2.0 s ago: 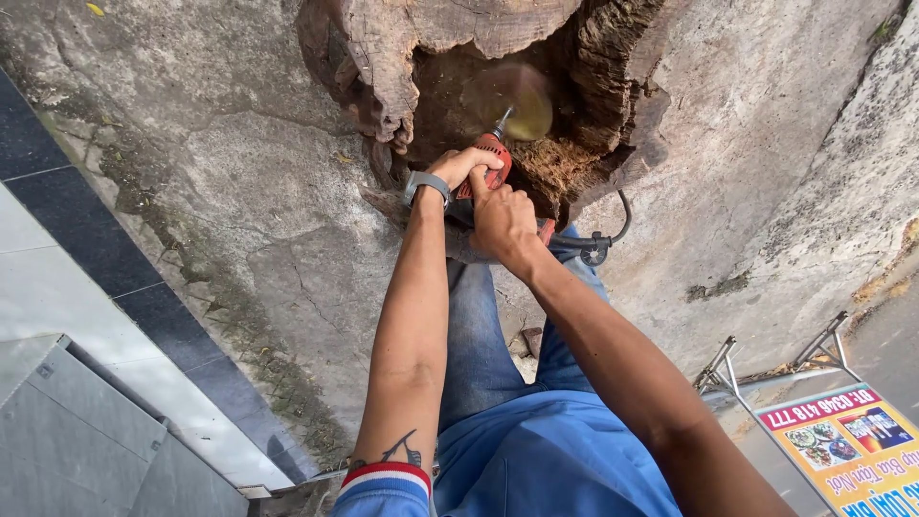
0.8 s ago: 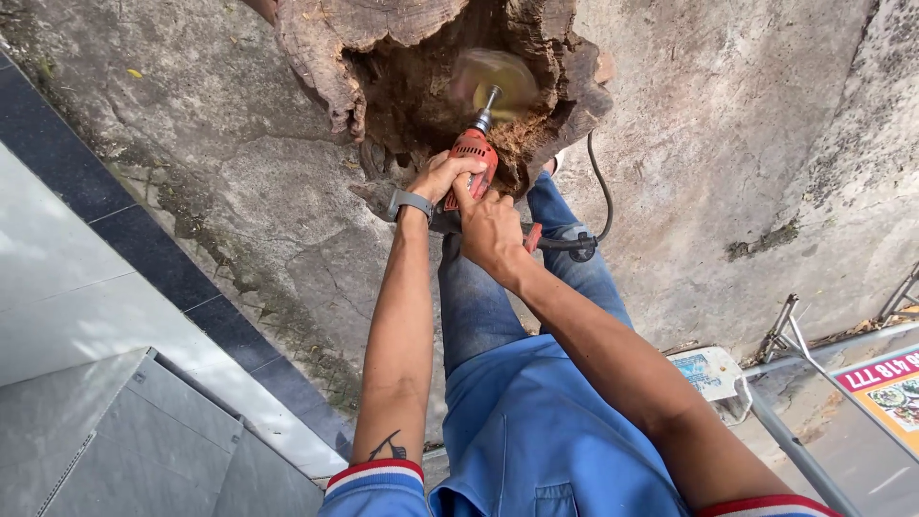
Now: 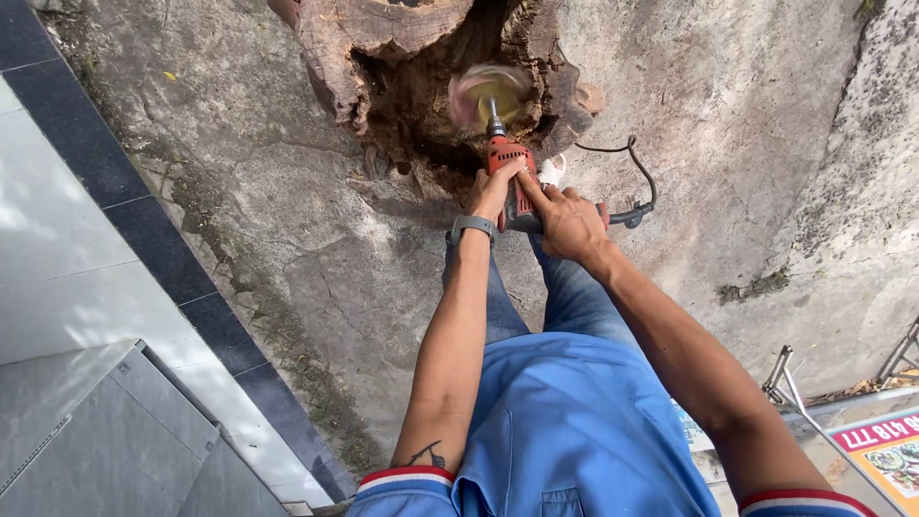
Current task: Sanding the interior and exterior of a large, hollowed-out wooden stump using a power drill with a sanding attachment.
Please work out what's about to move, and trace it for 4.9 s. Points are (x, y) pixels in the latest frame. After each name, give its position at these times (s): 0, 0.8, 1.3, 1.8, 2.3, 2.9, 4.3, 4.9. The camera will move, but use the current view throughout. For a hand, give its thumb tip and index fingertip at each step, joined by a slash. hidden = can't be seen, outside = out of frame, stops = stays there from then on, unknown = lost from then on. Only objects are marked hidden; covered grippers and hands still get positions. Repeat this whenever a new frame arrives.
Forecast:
red power drill with sanding attachment: (507, 161) (488, 143) (487, 141) (495, 152) (505, 167) (509, 173) (512, 141) (533, 86)
left hand: (538, 161)/(502, 173) (514, 148)/(494, 161) (501, 145)/(491, 154) (510, 158)/(494, 168) (521, 174)/(496, 182) (531, 179)/(498, 187) (533, 138)/(512, 162) (559, 85)/(521, 109)
right hand: (555, 236)/(523, 170) (543, 202)/(508, 173) (531, 198)/(501, 170) (543, 221)/(511, 181) (547, 247)/(521, 196) (553, 250)/(529, 199) (591, 186)/(540, 157) (606, 149)/(555, 109)

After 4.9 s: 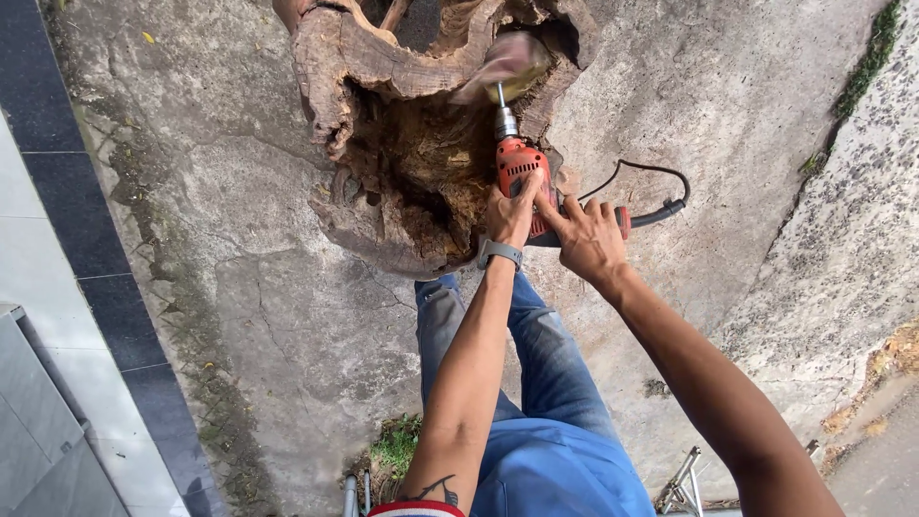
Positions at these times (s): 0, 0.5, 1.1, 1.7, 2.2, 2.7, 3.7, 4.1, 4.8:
red power drill with sanding attachment: (518, 167) (509, 167) (521, 183) (497, 230) (465, 172) (464, 187) (478, 109) (481, 111) (491, 104)
left hand: (543, 175)/(503, 184) (532, 176)/(502, 188) (543, 203)/(513, 212) (487, 190)/(493, 204) (469, 147)/(470, 160) (457, 164)/(477, 182) (462, 94)/(489, 109) (463, 101)/(489, 109) (471, 87)/(500, 105)
right hand: (575, 243)/(535, 193) (568, 245)/(528, 195) (562, 273)/(540, 222) (494, 303)/(529, 233) (449, 229)/(494, 180) (444, 244)/(501, 202) (453, 173)/(509, 124) (463, 166)/(514, 123) (473, 168)/(525, 120)

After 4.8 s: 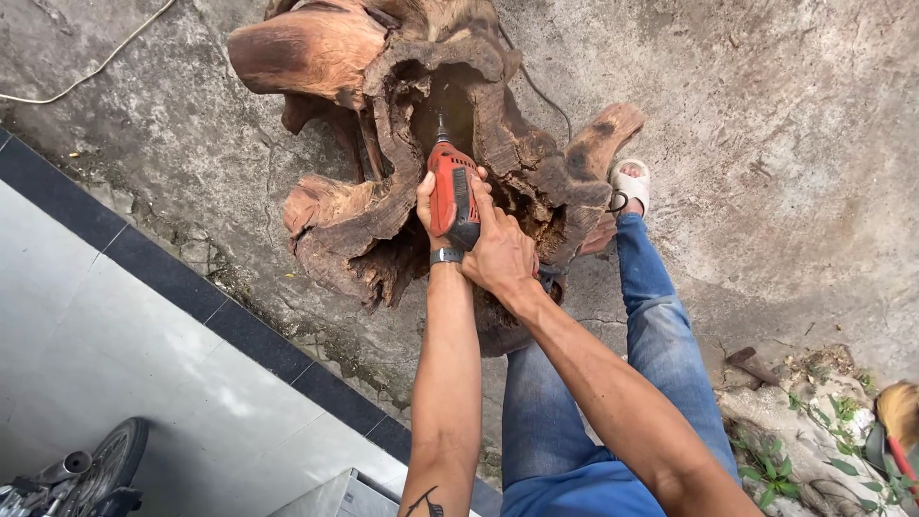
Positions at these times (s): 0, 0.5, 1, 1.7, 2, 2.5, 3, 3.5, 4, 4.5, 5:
red power drill with sanding attachment: (451, 180) (453, 199) (454, 206) (451, 180) (446, 171) (450, 190) (456, 204) (602, 308) (577, 409) (506, 320) (487, 295)
left hand: (430, 176)/(471, 156) (426, 200)/(471, 173) (428, 207)/(474, 176) (426, 179)/(478, 154) (420, 167)/(471, 145) (422, 187)/(474, 160) (425, 201)/(485, 168) (622, 308)/(587, 267) (592, 408)/(567, 382) (492, 294)/(501, 287) (479, 272)/(493, 269)
right hand: (471, 251)/(477, 177) (482, 279)/(473, 196) (491, 288)/(479, 206) (486, 253)/(469, 175) (481, 240)/(459, 158) (492, 265)/(465, 184) (498, 286)/(468, 199) (598, 413)/(649, 332) (580, 497)/(615, 413) (522, 402)/(528, 326) (502, 368)/(513, 297)

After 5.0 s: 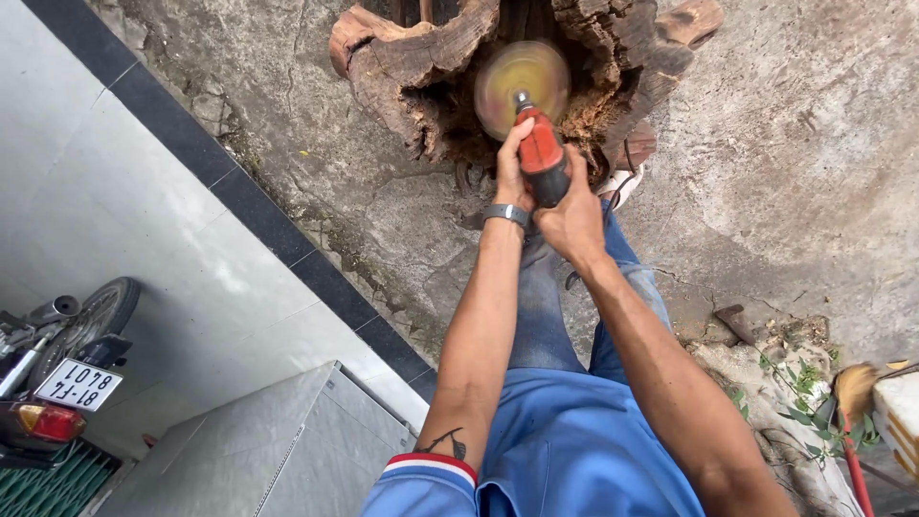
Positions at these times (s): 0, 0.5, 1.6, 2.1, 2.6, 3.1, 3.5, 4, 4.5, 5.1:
red power drill with sanding attachment: (537, 144) (463, 204) (429, 199) (426, 200) (428, 199) (439, 187) (451, 183) stops
left hand: (533, 118)/(544, 126) (456, 189)/(475, 190) (439, 205)/(437, 191) (435, 204)/(438, 185) (433, 205)/(438, 191) (447, 190)/(450, 185) (443, 170)/(449, 168) stops
right hand: (540, 216)/(566, 145) (469, 274)/(499, 208) (438, 265)/(450, 216) (431, 270)/(446, 221) (426, 270)/(444, 216) (427, 256)/(452, 198) (447, 252)/(466, 190) (445, 253)/(470, 189) (450, 231)/(460, 179) (449, 232)/(461, 182)

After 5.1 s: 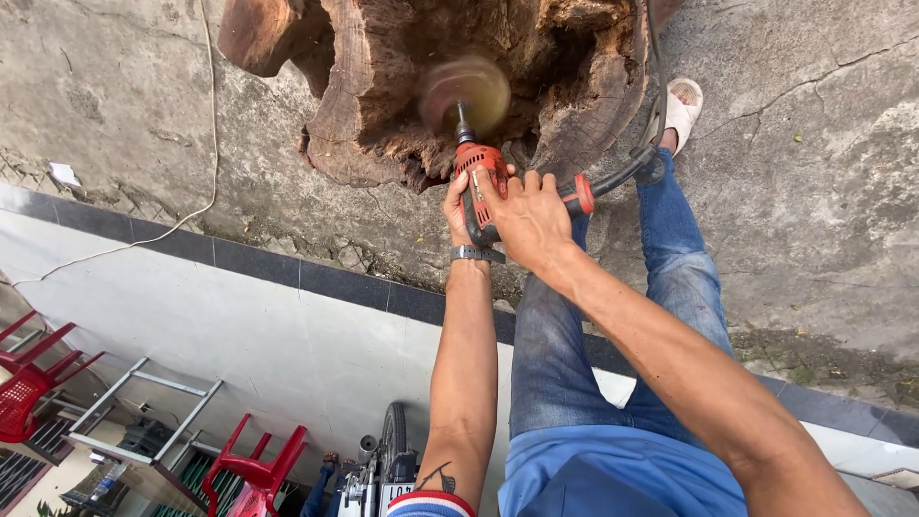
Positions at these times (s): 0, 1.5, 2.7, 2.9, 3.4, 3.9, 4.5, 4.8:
red power drill with sanding attachment: (480, 172) (567, 179) (611, 132) (738, 87) (612, 190) (628, 179) (618, 179) (601, 171)
left hand: (469, 173)/(485, 161) (612, 174)/(562, 162) (671, 129)/(590, 129) (823, 93)/(703, 82) (663, 183)/(611, 163) (685, 184)/(631, 168) (663, 185)/(622, 163) (648, 171)/(613, 159)
right hand: (516, 226)/(482, 170) (602, 271)/(602, 178) (656, 229)/(650, 116) (737, 210)/(805, 81) (667, 264)/(658, 185) (675, 259)/(679, 175) (657, 266)/(662, 178) (642, 263)/(641, 169)

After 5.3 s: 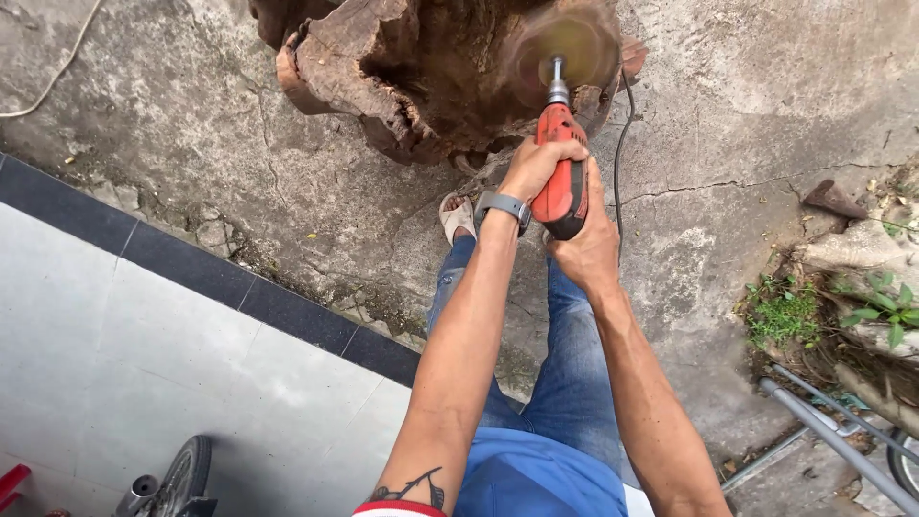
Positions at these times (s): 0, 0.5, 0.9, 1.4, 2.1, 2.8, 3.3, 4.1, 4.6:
red power drill with sanding attachment: (560, 149) (525, 160) (506, 161) (491, 164) (494, 163) (479, 150) (485, 84) (480, 79) (471, 90)
left hand: (593, 158)/(572, 149) (554, 159)/(534, 162) (529, 173)/(529, 167) (509, 175)/(510, 156) (509, 174)/(509, 152) (499, 152)/(498, 154) (517, 85)/(498, 95) (501, 83)/(493, 95) (491, 98)/(481, 106)
right hand: (552, 241)/(590, 156) (523, 247)/(553, 165) (498, 254)/(536, 175) (481, 253)/(517, 180) (487, 246)/(519, 174) (469, 229)/(501, 158) (473, 153)/(507, 95) (466, 146)/(503, 90) (458, 165)/(494, 103)

